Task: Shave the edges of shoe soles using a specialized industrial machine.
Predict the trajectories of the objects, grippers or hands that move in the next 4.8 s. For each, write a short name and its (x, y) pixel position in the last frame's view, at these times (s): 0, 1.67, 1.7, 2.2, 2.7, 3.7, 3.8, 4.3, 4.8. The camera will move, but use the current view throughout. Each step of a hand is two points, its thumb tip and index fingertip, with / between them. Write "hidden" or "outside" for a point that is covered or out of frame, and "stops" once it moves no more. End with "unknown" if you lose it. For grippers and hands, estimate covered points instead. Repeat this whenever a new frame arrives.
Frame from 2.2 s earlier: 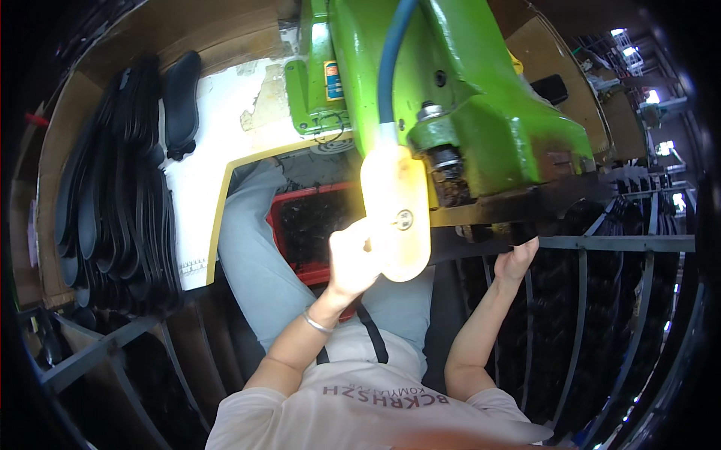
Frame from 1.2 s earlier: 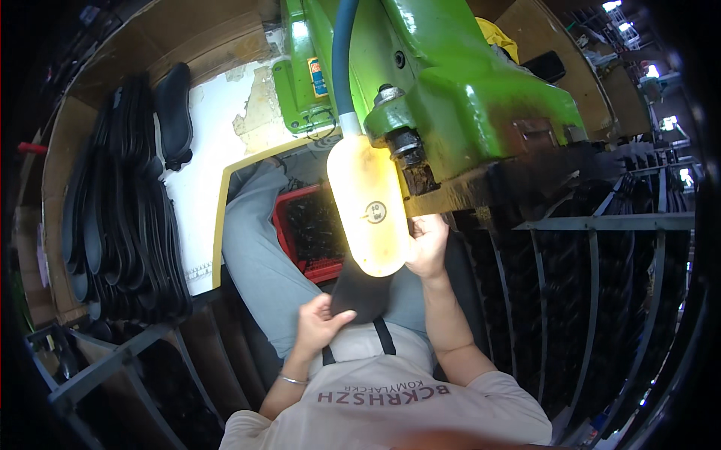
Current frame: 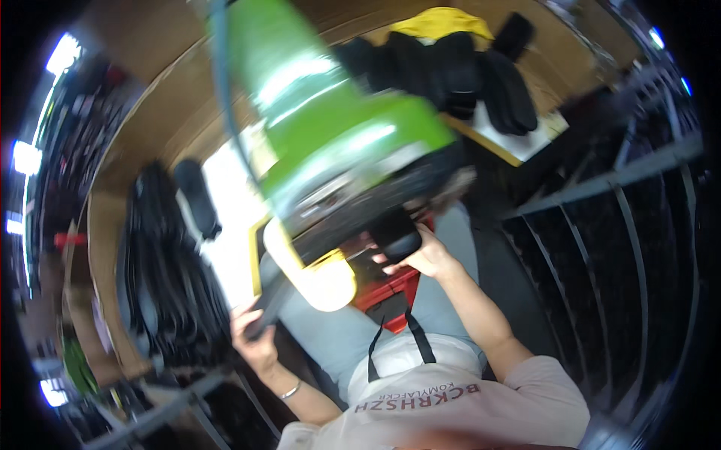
black shoe sole: (291, 283) (416, 257) (416, 258) (342, 298) (392, 296) (410, 262) (378, 272) (341, 307) (399, 293)
left hand: (270, 319)/(258, 312) (370, 271)/(368, 255) (365, 271)/(363, 255) (326, 316)/(327, 305) (395, 260)/(394, 249) (362, 269)/(359, 255) (344, 274)/(341, 260) (342, 328)/(336, 324) (411, 287)/(404, 274)
right hand: (403, 218)/(382, 227) (499, 205)/(502, 178) (494, 206)/(496, 179) (421, 247)/(419, 222) (409, 288)/(411, 265) (490, 184)/(485, 171) (478, 194)/(476, 171) (389, 251)/(394, 236) (403, 241)/(412, 220)

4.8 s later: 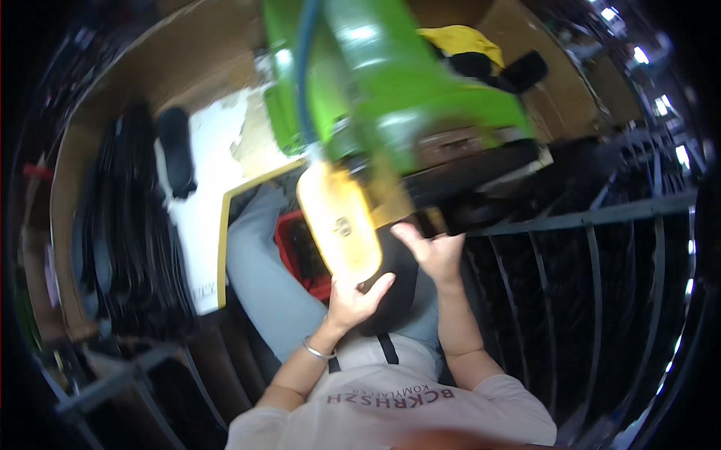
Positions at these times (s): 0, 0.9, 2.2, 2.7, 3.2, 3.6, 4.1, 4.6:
black shoe sole: (392, 276) (479, 108) hidden hidden hidden hidden hidden hidden
black shoe sole: (175, 150) (175, 138) (402, 275) (412, 240) (328, 278) (369, 293) (402, 280) (421, 257)
left hand: (383, 280)/(378, 266) (194, 183)/(187, 172) (381, 249)/(379, 245) (365, 246)/(361, 232) (281, 290)/(280, 282) (372, 264)/(369, 250) (389, 246)/(386, 236) (357, 252)/(351, 236)
right hand: (390, 229)/(402, 210) (508, 151)/(507, 140) (421, 319)/(425, 292) (482, 204)/(490, 174) (389, 235)/(392, 214) (380, 242)/(392, 215) (398, 338)/(392, 327) (478, 267)/(473, 249)

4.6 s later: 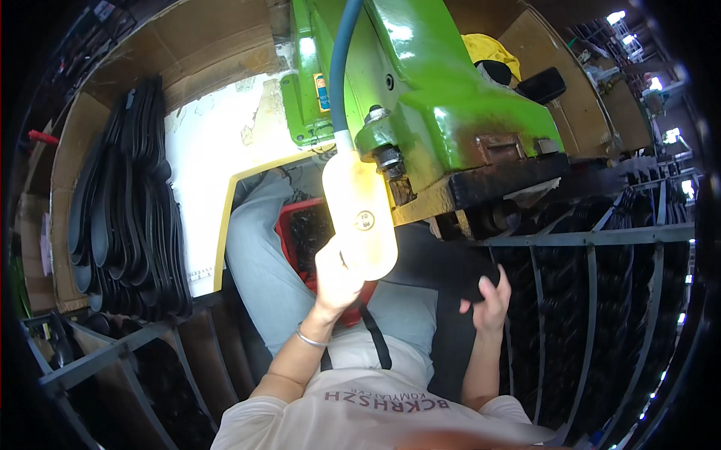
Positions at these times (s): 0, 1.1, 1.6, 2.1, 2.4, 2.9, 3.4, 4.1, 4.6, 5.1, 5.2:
black shoe sole: (430, 261) (371, 286) (408, 251) (352, 267) (393, 279) (490, 92) (473, 74) hidden hidden hidden hidden
black shoe sole: (101, 220) (101, 220) (101, 220) (101, 220) (101, 220) (105, 203) (131, 223) (407, 272) (439, 263) (383, 246) (363, 250)
left hand: (366, 249)/(362, 231) (350, 309)/(345, 300) (351, 263)/(342, 250) (313, 262)/(304, 255) (317, 289)/(314, 281) (110, 220)/(92, 225) (130, 299)/(115, 282) (400, 234)/(390, 232) (399, 242)/(394, 229) (330, 243)/(329, 228) (309, 246)/(308, 231)
right hand: (483, 278)/(479, 259) (394, 239)/(393, 217) (474, 228)/(470, 223) (394, 237)/(394, 228) (406, 233)/(413, 222) (482, 133)/(468, 120) (444, 172)/(425, 156) (396, 306)/(398, 287) (482, 272)/(493, 255) (460, 211)/(468, 183) (444, 216)/(454, 189)

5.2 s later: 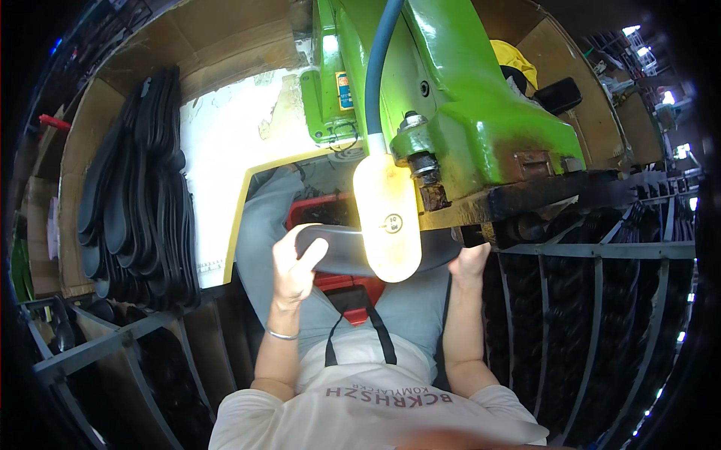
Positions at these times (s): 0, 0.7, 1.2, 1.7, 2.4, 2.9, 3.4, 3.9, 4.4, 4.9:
black shoe sole: (377, 250) (411, 246) (351, 278) (413, 275) (434, 252) (363, 257) (433, 251) (360, 256) (436, 249) (396, 254)
left hand: (323, 243)/(322, 228) (354, 236)/(352, 224) (295, 290)/(296, 284) (417, 242)/(413, 233) (380, 248)/(375, 232) (319, 264)/(313, 250) (378, 242)/(373, 230) (313, 258)/(307, 247) (386, 244)/(380, 232) (358, 256)/(351, 245)
right hand: (457, 220)/(468, 193) (478, 209)/(492, 188) (398, 237)/(407, 214) (397, 301)/(401, 286) (492, 243)/(497, 228) (443, 233)/(449, 208) (500, 219)/(501, 210) (443, 231)/(448, 210) (507, 213)/(511, 193) (494, 224)/(500, 206)

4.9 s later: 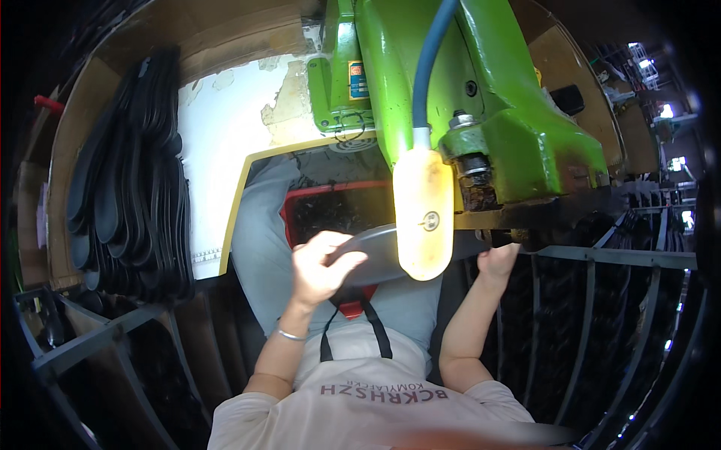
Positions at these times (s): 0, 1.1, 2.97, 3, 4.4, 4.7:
black shoe sole: (403, 250) (366, 287) hidden hidden hidden hidden
black shoe sole: (107, 200) (107, 200) (287, 266) (323, 267) (400, 246) (370, 257)
left hand: (363, 251)/(356, 239) (334, 312)/(330, 303) (237, 306)/(222, 282) (272, 313)/(262, 288) (344, 236)/(345, 226) (311, 257)/(311, 248)
right hand: (496, 223)/(502, 206) (397, 234)/(405, 213) (469, 233)/(452, 219) (456, 244)/(429, 226) (476, 233)/(484, 204) (455, 243)/(465, 213)

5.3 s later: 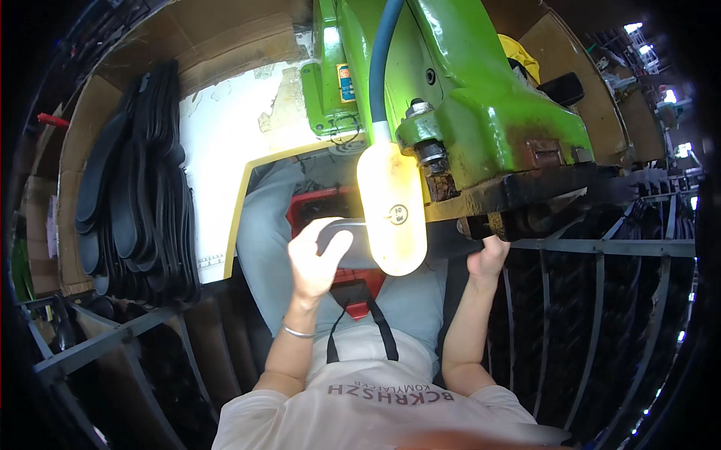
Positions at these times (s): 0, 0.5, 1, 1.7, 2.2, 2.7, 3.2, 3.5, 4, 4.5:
black shoe sole: (406, 242) (368, 276) (413, 273) (453, 246) (347, 254) (381, 282) (254, 257) (205, 124) (186, 138) (198, 137)
black shoe sole: (124, 211) (124, 211) (124, 211) (124, 211) (124, 211) (124, 211) (124, 211) (119, 207) (334, 265) (380, 285)
left hand: (345, 235)/(342, 221) (342, 299)/(339, 284) (395, 246)/(395, 236) (385, 240)/(385, 224) (282, 252)/(281, 239) (378, 278)/(370, 263) (186, 239)/(164, 230) (140, 234)/(121, 230) (302, 278)/(289, 240) (217, 161)/(192, 158)
right hand: (478, 220)/(489, 201) (405, 229)/(411, 211) (388, 327)/(390, 312) (518, 209)/(518, 194) (420, 226)/(433, 201) (402, 231)/(412, 221) (356, 211)/(355, 207) (266, 180)/(261, 180) (392, 253)/(393, 227) (418, 303)/(419, 292)

